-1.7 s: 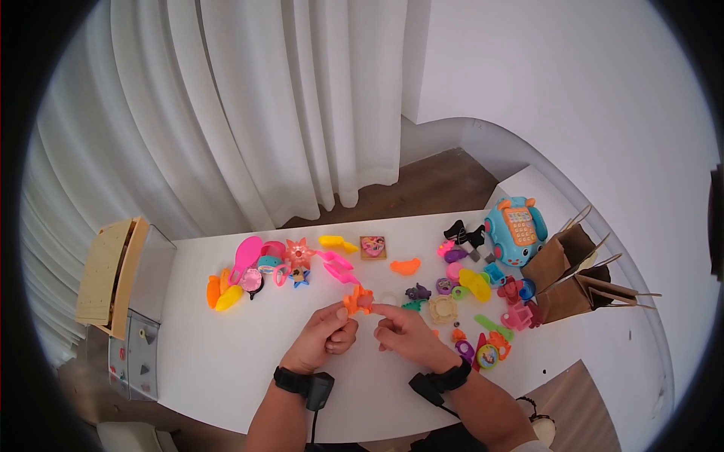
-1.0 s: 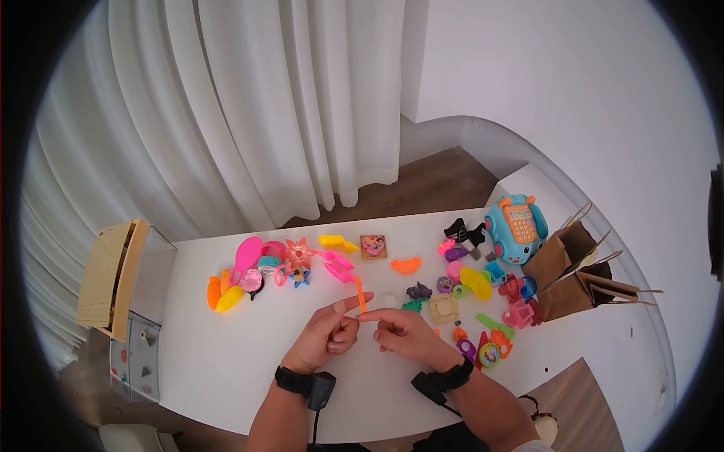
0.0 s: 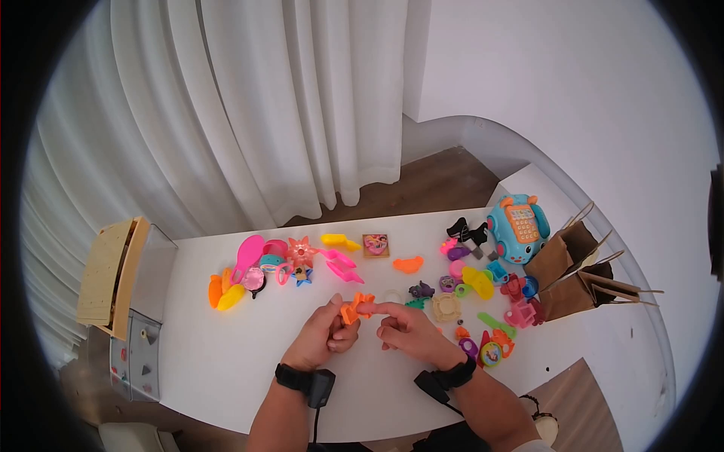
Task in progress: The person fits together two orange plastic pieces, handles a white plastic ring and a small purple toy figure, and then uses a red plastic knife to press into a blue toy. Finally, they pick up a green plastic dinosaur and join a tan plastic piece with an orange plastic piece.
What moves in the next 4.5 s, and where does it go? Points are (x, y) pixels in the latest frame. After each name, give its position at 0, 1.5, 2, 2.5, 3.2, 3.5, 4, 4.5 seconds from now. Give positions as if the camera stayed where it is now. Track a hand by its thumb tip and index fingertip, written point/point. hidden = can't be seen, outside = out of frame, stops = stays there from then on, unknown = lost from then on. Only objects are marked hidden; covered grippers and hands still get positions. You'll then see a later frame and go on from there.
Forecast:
orange plastic fox toy: (356, 308) (370, 305) (374, 321) (376, 324) (380, 320) (377, 318) (354, 319) (359, 322)
left hand: (335, 294)/(371, 309) (356, 305)/(376, 307) (370, 319)/(377, 322) (371, 315)/(370, 317) (377, 325)/(371, 317) (381, 325)/(375, 305) (349, 298)/(361, 309) (354, 304)/(371, 314)
right hand: (380, 333)/(362, 311) (380, 339)/(359, 311) (376, 334)/(365, 307) (379, 328)/(366, 315) (386, 307)/(379, 301) (385, 306)/(377, 302) (376, 319)/(371, 313) (372, 324)/(366, 302)

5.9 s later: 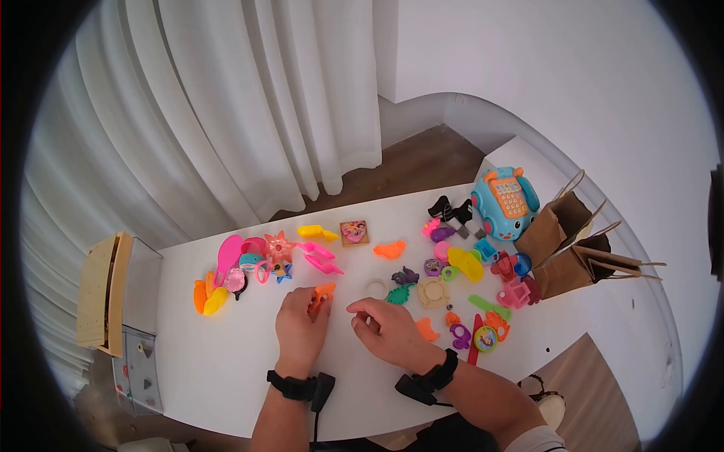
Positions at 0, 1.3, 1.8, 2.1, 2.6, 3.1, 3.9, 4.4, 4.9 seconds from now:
orange plastic fox toy: (324, 295) (238, 304) (246, 288) (248, 289) (247, 285) (246, 281) stops
left hand: (328, 304)/(317, 292) (241, 319)/(232, 311) (251, 302)/(242, 300) (252, 302)/(242, 296) (248, 298)/(240, 292) (246, 294)/(238, 289) (248, 295)/(237, 287) (244, 294)/(237, 289) (242, 292)/(235, 287)

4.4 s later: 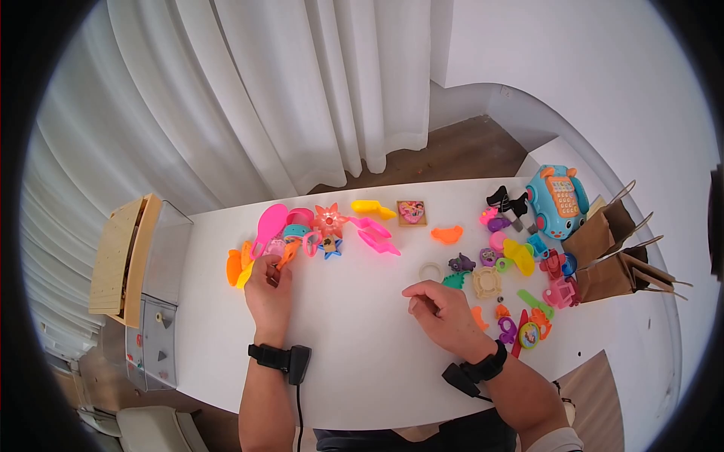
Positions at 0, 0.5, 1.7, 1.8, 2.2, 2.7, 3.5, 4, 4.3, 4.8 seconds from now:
cream plastic ring piece: (488, 282) (488, 282) (488, 282) (488, 282) (488, 282) (478, 281) (487, 265) (397, 288) stops
left hand: (285, 268)/(278, 262) (284, 266)/(276, 260) (366, 283)/(347, 299) (381, 281)/(362, 297) (388, 290)/(374, 305) (389, 293)/(376, 306) (393, 294)/(381, 303) (403, 297)/(405, 284) (395, 294)/(398, 279) (395, 296)/(400, 278)
right hand: (413, 302)/(408, 295) (413, 303)/(407, 295) (409, 326)/(411, 323) (410, 325)/(412, 322) (405, 323)/(407, 318) (464, 286)/(474, 270) (494, 281)/(497, 270) (415, 297)/(408, 277) (412, 317)/(409, 307) (432, 293)/(436, 273)

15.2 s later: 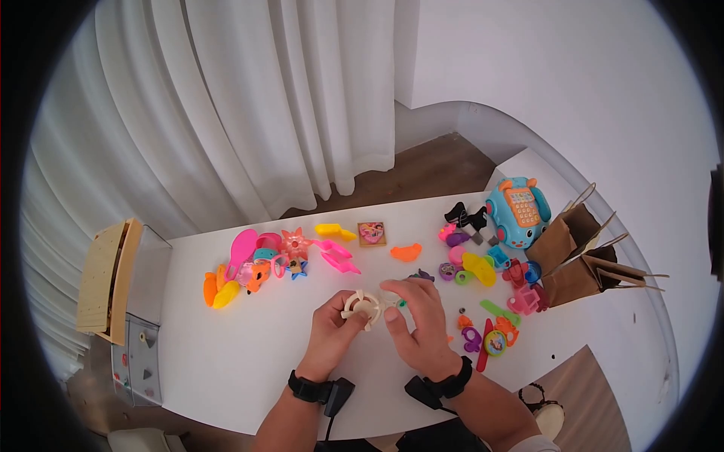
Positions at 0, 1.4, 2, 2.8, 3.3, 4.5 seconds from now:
cream plastic ring piece: (362, 310) (361, 306) (413, 297) (344, 305) (296, 310) (296, 310)
left hand: (366, 314)/(368, 302) (364, 313)/(367, 300) (362, 312)/(364, 301) (340, 313)/(336, 305) (315, 359)/(300, 327) (345, 320)/(333, 297)
right hand: (388, 307)/(389, 287) (395, 305)/(391, 299) (388, 308)/(391, 297) (387, 308)/(388, 306) stops

